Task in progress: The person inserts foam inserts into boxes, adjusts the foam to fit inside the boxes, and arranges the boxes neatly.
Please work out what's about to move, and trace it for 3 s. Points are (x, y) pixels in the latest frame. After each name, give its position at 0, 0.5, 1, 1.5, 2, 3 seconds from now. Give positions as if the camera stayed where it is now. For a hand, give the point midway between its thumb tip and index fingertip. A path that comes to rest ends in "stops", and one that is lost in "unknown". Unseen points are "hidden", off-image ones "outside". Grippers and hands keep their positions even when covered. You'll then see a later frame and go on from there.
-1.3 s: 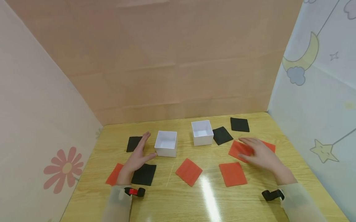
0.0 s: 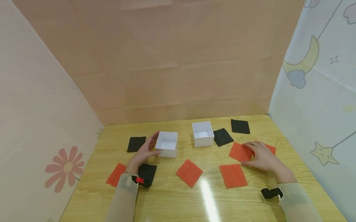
red foam square: (240, 152) (240, 152) (240, 152) (241, 153) (240, 153) (237, 143)
right hand: (246, 155) (246, 156) (246, 155) (247, 155) (246, 155) (245, 145)

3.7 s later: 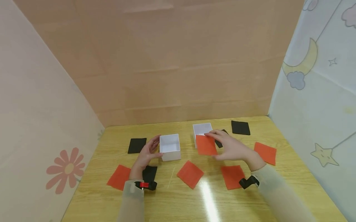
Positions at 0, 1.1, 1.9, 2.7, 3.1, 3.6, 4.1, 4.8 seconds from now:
red foam square: (206, 145) (176, 144) (169, 143) stops
right hand: (213, 146) (180, 145) (173, 143) (172, 143) (172, 143) (173, 143) (174, 143) (170, 145)

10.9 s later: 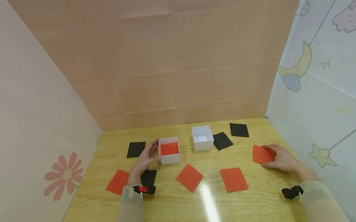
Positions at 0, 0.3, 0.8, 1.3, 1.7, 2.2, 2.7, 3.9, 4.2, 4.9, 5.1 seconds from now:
red foam square: (263, 155) (264, 154) (262, 152) (253, 149) (238, 146) (223, 146) (210, 145) (178, 147) (174, 145) (169, 143) (167, 143)
right hand: (267, 157) (267, 156) (265, 155) (256, 152) (242, 149) (227, 148) (214, 147) (180, 149) (175, 146) (170, 145) (168, 144)

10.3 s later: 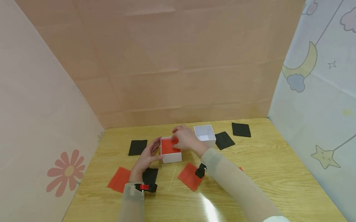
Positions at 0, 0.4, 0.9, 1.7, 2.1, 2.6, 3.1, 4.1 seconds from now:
right hand: (174, 146) (174, 147) (171, 146) (171, 147) (172, 146) (180, 146) (196, 154) (229, 171)

